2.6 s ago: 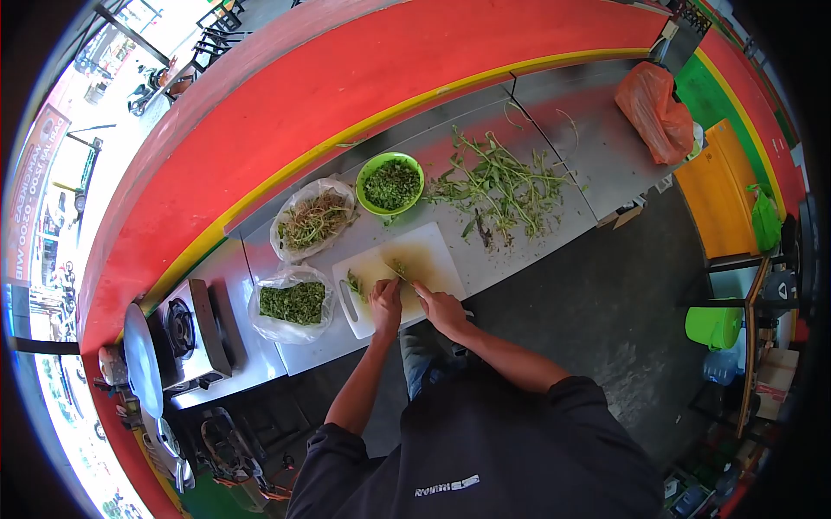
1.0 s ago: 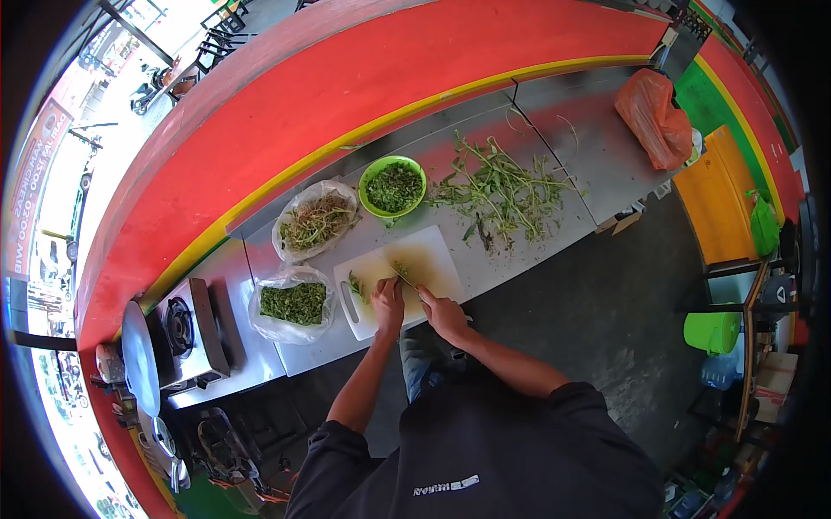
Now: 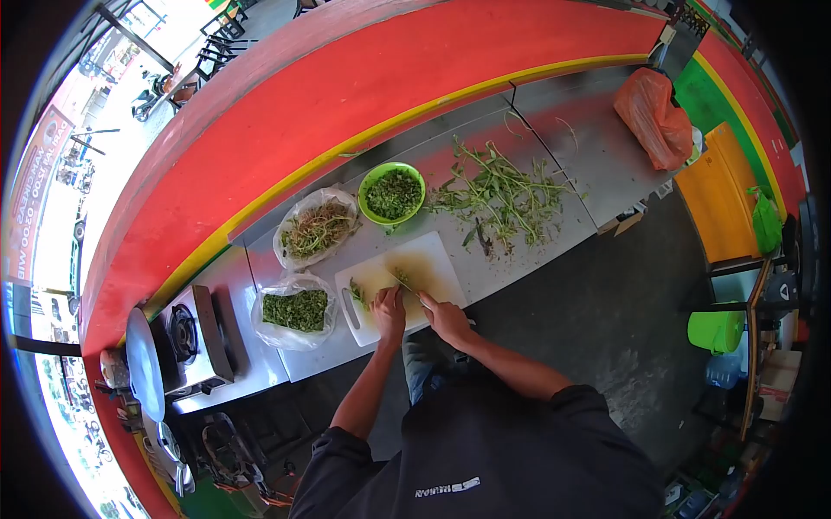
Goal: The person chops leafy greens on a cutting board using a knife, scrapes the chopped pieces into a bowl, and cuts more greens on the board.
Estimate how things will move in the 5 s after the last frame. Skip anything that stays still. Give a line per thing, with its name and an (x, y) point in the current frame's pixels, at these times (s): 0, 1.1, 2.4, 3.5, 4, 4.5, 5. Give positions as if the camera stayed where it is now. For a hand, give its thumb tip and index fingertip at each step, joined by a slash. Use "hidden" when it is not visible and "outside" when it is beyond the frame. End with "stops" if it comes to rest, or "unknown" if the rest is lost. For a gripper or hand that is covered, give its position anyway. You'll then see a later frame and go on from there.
kitchen knife: (409, 287) (412, 289) (407, 284) (406, 287) (404, 282) (418, 272) (408, 291)
left hand: (400, 289)/(398, 283) (397, 284)/(396, 278) (396, 287)/(395, 281) (394, 287)/(394, 281) (395, 288)/(395, 282) (354, 308)/(360, 298) (365, 302)/(368, 297)
right hand: (423, 307)/(420, 289) (427, 307)/(425, 290) (418, 302)/(416, 284) (415, 305)/(413, 287) (410, 295)/(406, 278) (438, 305)/(439, 286) (424, 324)/(428, 305)

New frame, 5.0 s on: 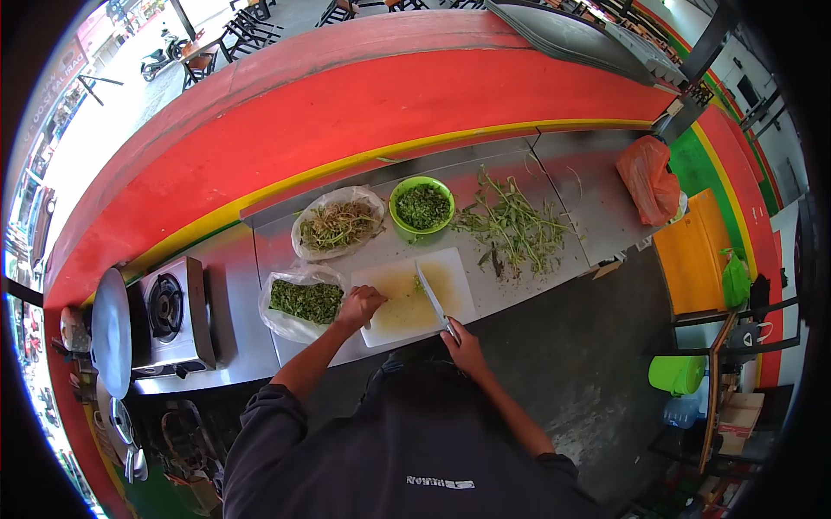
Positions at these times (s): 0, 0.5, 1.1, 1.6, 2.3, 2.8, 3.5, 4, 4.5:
kitchen knife: (432, 297) (414, 307) (415, 302) (411, 296) (407, 294) stops
small bunch of leafy greens: (379, 298) (396, 294) stops
left hand: (382, 303)/(386, 299) (395, 296)/(397, 292) stops
right hand: (444, 330)/(449, 312) (429, 339)/(430, 321) (427, 333)/(430, 315) (423, 325)/(424, 306) (417, 321)/(418, 303) stops

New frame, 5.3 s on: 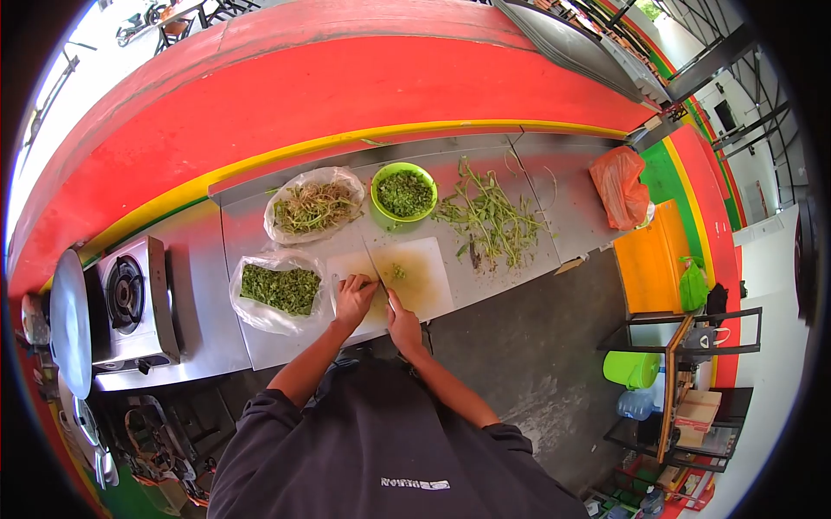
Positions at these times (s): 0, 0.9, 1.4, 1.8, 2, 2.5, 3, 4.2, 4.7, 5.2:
kitchen knife: (380, 279) (379, 282) (376, 282) (373, 281) (374, 276) (370, 275) (372, 276) (367, 286) stops
small bunch of leafy greens: (377, 283) (375, 283) (372, 284) (371, 284) (372, 285) (369, 284) hidden (365, 288) (362, 287) (360, 293)

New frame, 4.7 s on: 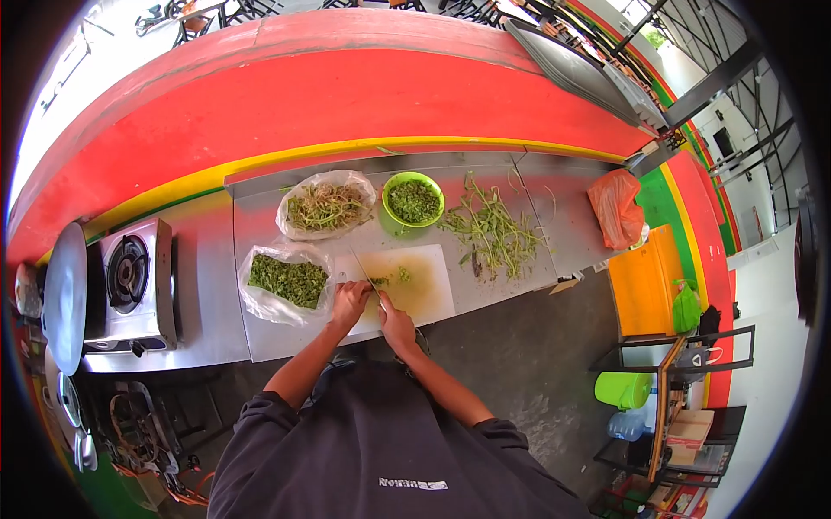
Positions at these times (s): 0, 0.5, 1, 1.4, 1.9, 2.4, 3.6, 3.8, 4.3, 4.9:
kitchen knife: (370, 283) (374, 286) (378, 287) (391, 286) (384, 287) (384, 284) (388, 288) (383, 294) (381, 287) (394, 292)
left hand: (369, 289)/(370, 286) (367, 294)/(367, 284) (370, 289)/(369, 280) (374, 287)/(375, 275) (376, 286)/(376, 278) (375, 281)/(377, 277) (371, 287)/(372, 279) (369, 288)/(371, 281) (368, 298)/(373, 285) (377, 307)/(372, 279)
right hand: (380, 306)/(383, 289) (383, 312)/(386, 297) (387, 315)/(390, 302) (396, 317)/(402, 304) (392, 314)/(396, 299) (393, 313)/(398, 301) (395, 315)/(401, 303) (394, 321)/(398, 309) (389, 316)/(394, 304) (402, 318)/(406, 305)

